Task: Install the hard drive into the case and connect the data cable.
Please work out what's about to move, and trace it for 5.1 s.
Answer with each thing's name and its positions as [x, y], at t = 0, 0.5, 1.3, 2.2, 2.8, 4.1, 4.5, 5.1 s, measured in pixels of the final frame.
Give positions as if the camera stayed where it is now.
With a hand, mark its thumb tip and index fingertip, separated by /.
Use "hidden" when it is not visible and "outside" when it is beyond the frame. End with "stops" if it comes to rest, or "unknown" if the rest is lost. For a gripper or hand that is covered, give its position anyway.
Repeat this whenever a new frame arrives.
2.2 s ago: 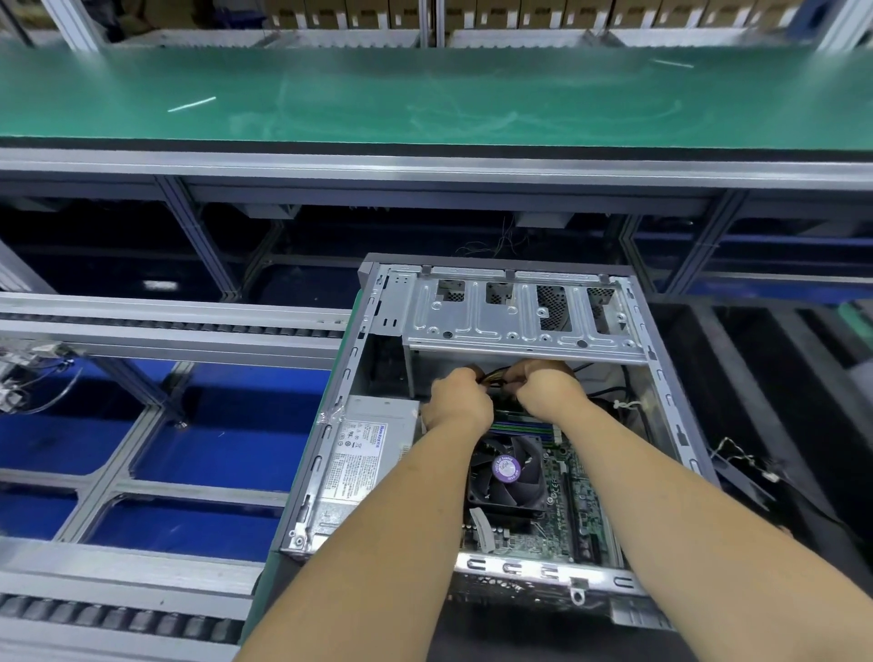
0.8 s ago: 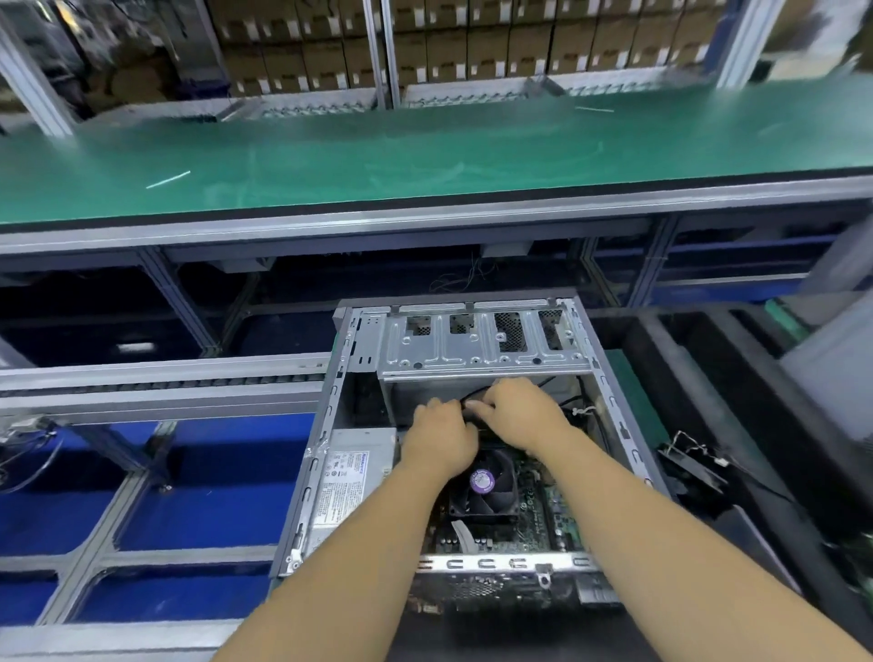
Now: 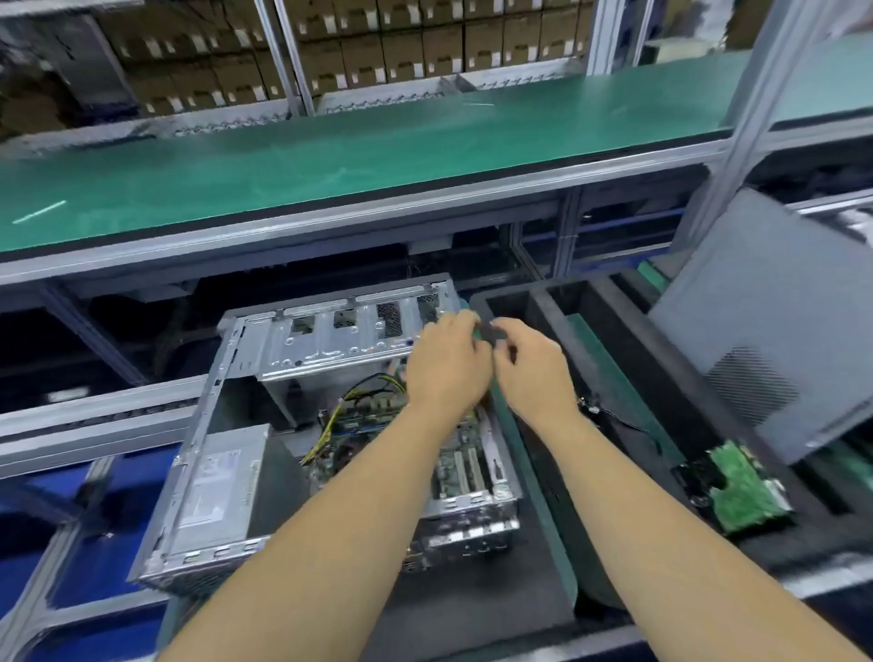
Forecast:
hard drive with green circuit board: [734, 489] [734, 489] [549, 300] [406, 434] [388, 372] [420, 385] [423, 378] [411, 360]
left hand: [473, 339]/[478, 328] [639, 426]/[629, 417] [459, 302]/[507, 301] [387, 401]/[401, 421] [326, 356]/[328, 360] [401, 405]/[408, 387] [410, 387]/[409, 372] [361, 383]/[378, 385]
right hand: [502, 344]/[492, 324] [702, 464]/[721, 418] [608, 333]/[588, 301] [386, 385]/[400, 347] [407, 356]/[430, 338] [419, 383]/[429, 384] [433, 363]/[426, 374] [466, 311]/[434, 348]

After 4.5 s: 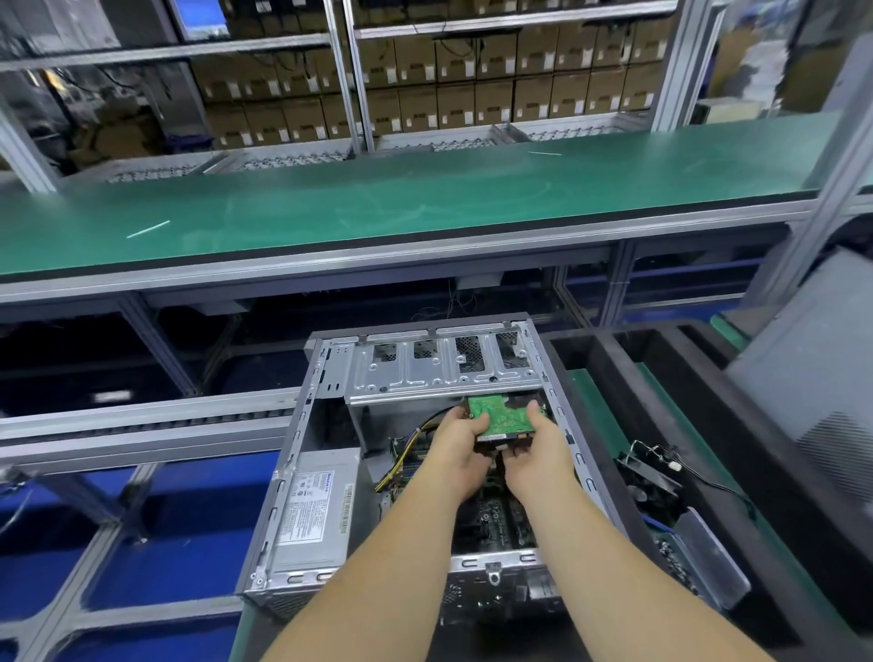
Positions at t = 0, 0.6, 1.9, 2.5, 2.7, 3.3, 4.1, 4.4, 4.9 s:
hard drive with green circuit board: [505, 418] [491, 397] [500, 399] stops
black drive power cable: [723, 489] [723, 489] [696, 487] [639, 351] [567, 381] [425, 401] [504, 504] [499, 501] [499, 486]
left hand: [493, 426]/[489, 410] [441, 416]/[459, 420] [662, 455]/[669, 465] [591, 345]/[622, 357] [518, 335]/[543, 343] [377, 425]/[380, 403] [471, 431]/[480, 411] [458, 428]/[470, 421] [440, 428]/[432, 390]
right hand: [520, 403]/[510, 414] [557, 354]/[511, 387] [736, 502]/[728, 505] [683, 362]/[672, 358] [616, 370]/[618, 357] [482, 400]/[467, 406] [531, 408]/[511, 431] [523, 400]/[501, 414] [511, 422]/[503, 425]

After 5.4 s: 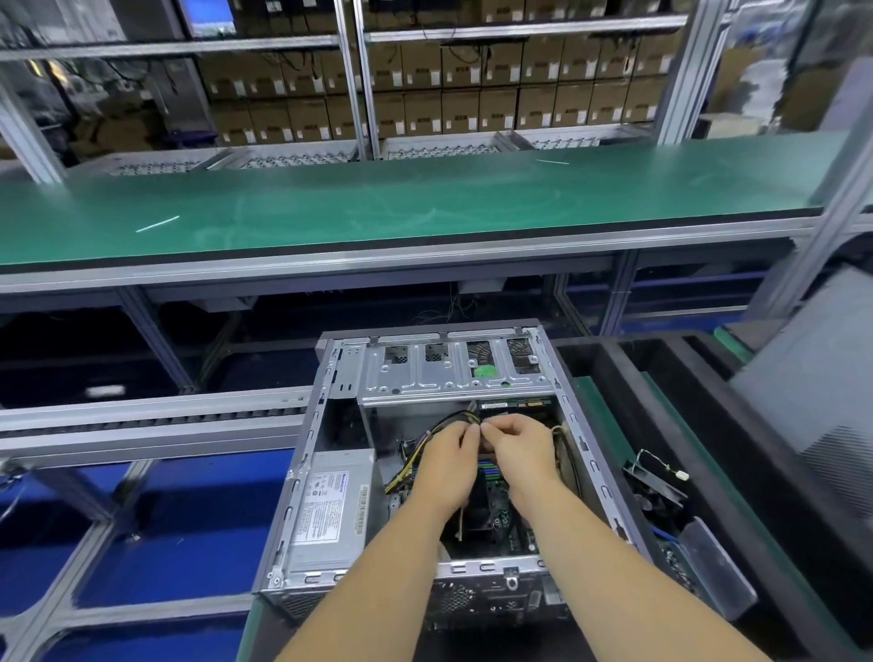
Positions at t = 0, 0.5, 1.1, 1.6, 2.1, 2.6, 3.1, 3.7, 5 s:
black drive power cable: [482, 430] [488, 423] [467, 431] [507, 517] [507, 512] [506, 506] [507, 502] [506, 501] [474, 433]
left hand: [473, 426]/[484, 445] [470, 426]/[479, 406] [456, 421]/[467, 427] [466, 438]/[473, 428] [469, 441]/[475, 425] [469, 444]/[477, 428] [468, 448]/[474, 431] [468, 450]/[474, 435] [480, 453]/[484, 418]
right hand: [487, 432]/[481, 428] [485, 428]/[478, 448] [462, 443]/[457, 452] [546, 419]/[526, 431] [543, 413]/[524, 427] [546, 405]/[527, 420] [544, 404]/[536, 419] [537, 405]/[534, 417] [476, 444]/[458, 418]

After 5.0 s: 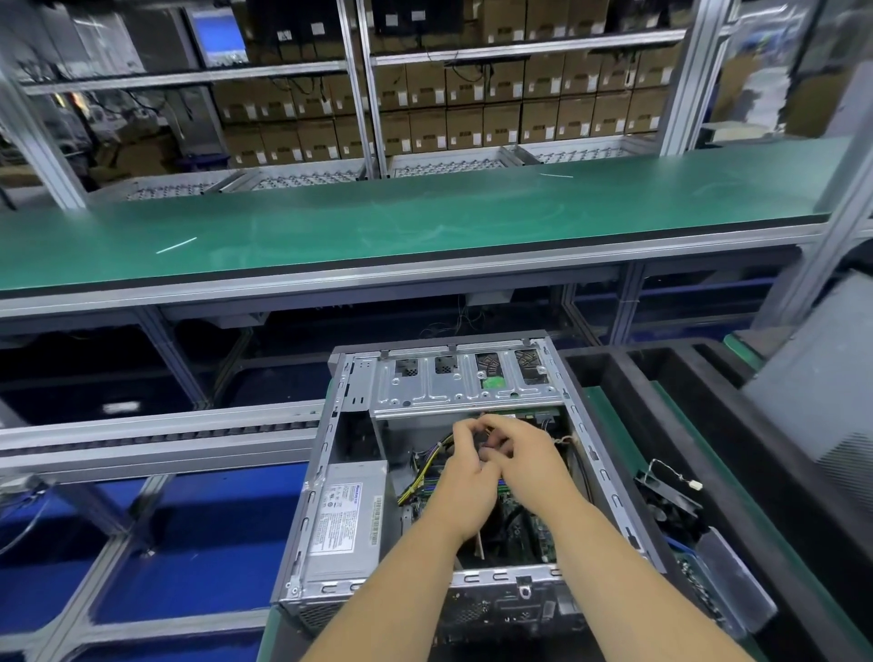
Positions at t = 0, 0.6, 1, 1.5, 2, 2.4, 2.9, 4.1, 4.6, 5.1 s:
black drive power cable: [484, 444] [480, 450] [483, 459] [499, 459] [469, 444] [462, 445] stops
left hand: [491, 464]/[494, 429] [485, 465]/[479, 426] [487, 457]/[465, 478] [485, 455]/[489, 444] [454, 447]/[448, 442] [449, 450]/[448, 455] [447, 442]/[445, 452] [445, 443]/[444, 440] [446, 462]/[451, 465] [447, 469]/[448, 477]
right hand: [487, 455]/[469, 430] [484, 454]/[472, 453] [489, 446]/[487, 441] [481, 445]/[481, 464] [478, 446]/[477, 447] [471, 457]/[474, 444] [480, 446]/[482, 453] [472, 440]/[479, 454] unknown

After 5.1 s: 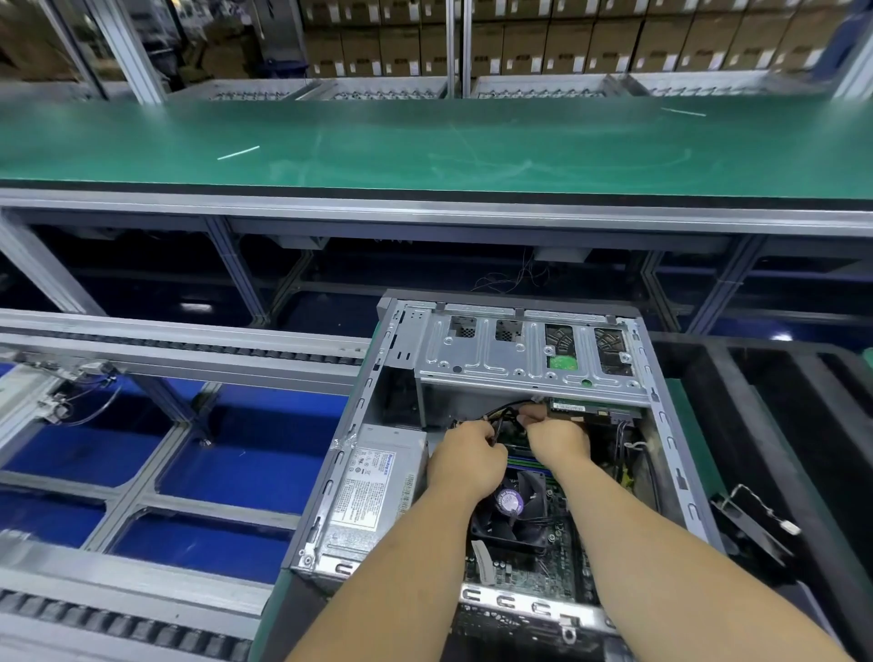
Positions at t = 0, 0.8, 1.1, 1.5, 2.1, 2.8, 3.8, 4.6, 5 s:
black drive power cable: [507, 416] [513, 417] [512, 416] [514, 421] [514, 418] [514, 419] [527, 420] [546, 421] [515, 450]
left hand: [491, 448]/[491, 456] [494, 449]/[487, 464] [494, 449]/[486, 463] [499, 449]/[484, 463] [501, 444]/[493, 460] [497, 450]/[487, 464] [518, 436]/[509, 414] [517, 429]/[521, 424] [486, 421]/[484, 398]
right hand: [531, 427]/[534, 442] [538, 429]/[536, 440] [537, 429]/[526, 432] [531, 427]/[528, 435] [525, 425]/[531, 436] [535, 426]/[526, 430] [538, 427]/[543, 456] [576, 419]/[597, 470] [547, 467]/[547, 462]

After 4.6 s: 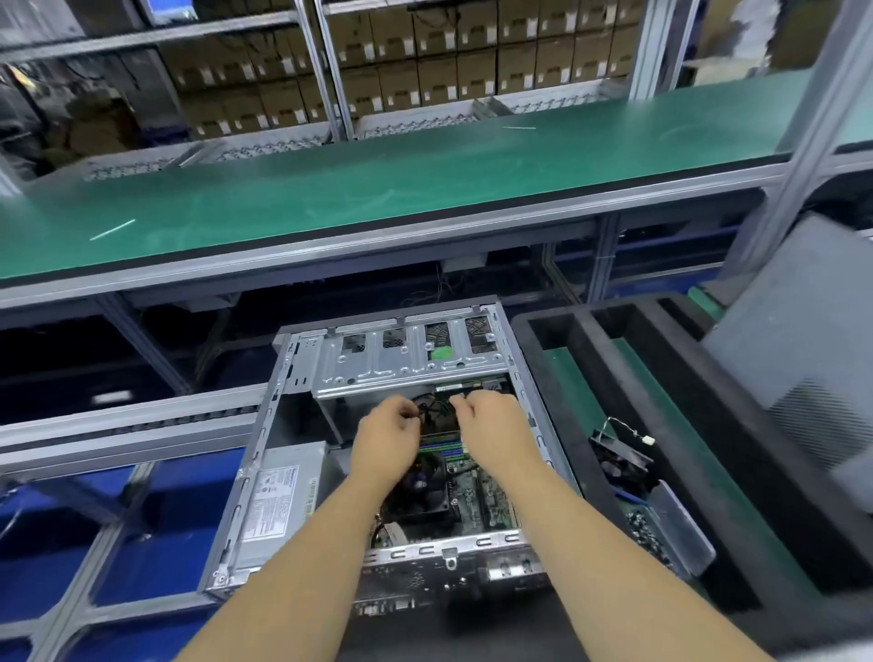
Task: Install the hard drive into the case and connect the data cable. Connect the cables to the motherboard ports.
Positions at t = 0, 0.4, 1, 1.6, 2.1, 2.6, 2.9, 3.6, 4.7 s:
black drive power cable: [436, 407] [416, 440] [452, 404] [451, 430] stops
clear plastic screw box: [668, 532] [668, 532] [668, 532] [668, 532] [668, 532] [668, 532] [668, 532] [662, 503] [653, 487]
blue SATA data cable: [629, 497] [629, 497] [629, 497] [629, 497] [629, 497] [629, 497] [629, 497] [629, 497] [674, 517]
left hand: [411, 419]/[414, 415] [382, 419]/[376, 400] [443, 400]/[456, 405] [624, 444]/[619, 440] [588, 463]/[588, 457] [620, 478]/[609, 467] [619, 516]/[608, 483] [624, 544]/[625, 473] [650, 529]/[655, 510]
right hand: [449, 397]/[469, 432] [437, 444]/[441, 440] [456, 439]/[452, 430] [640, 472]/[637, 471] [648, 464]/[640, 460] [630, 468]/[646, 485] [682, 598]/[675, 592] [673, 580]/[657, 566] [670, 563]/[665, 575]

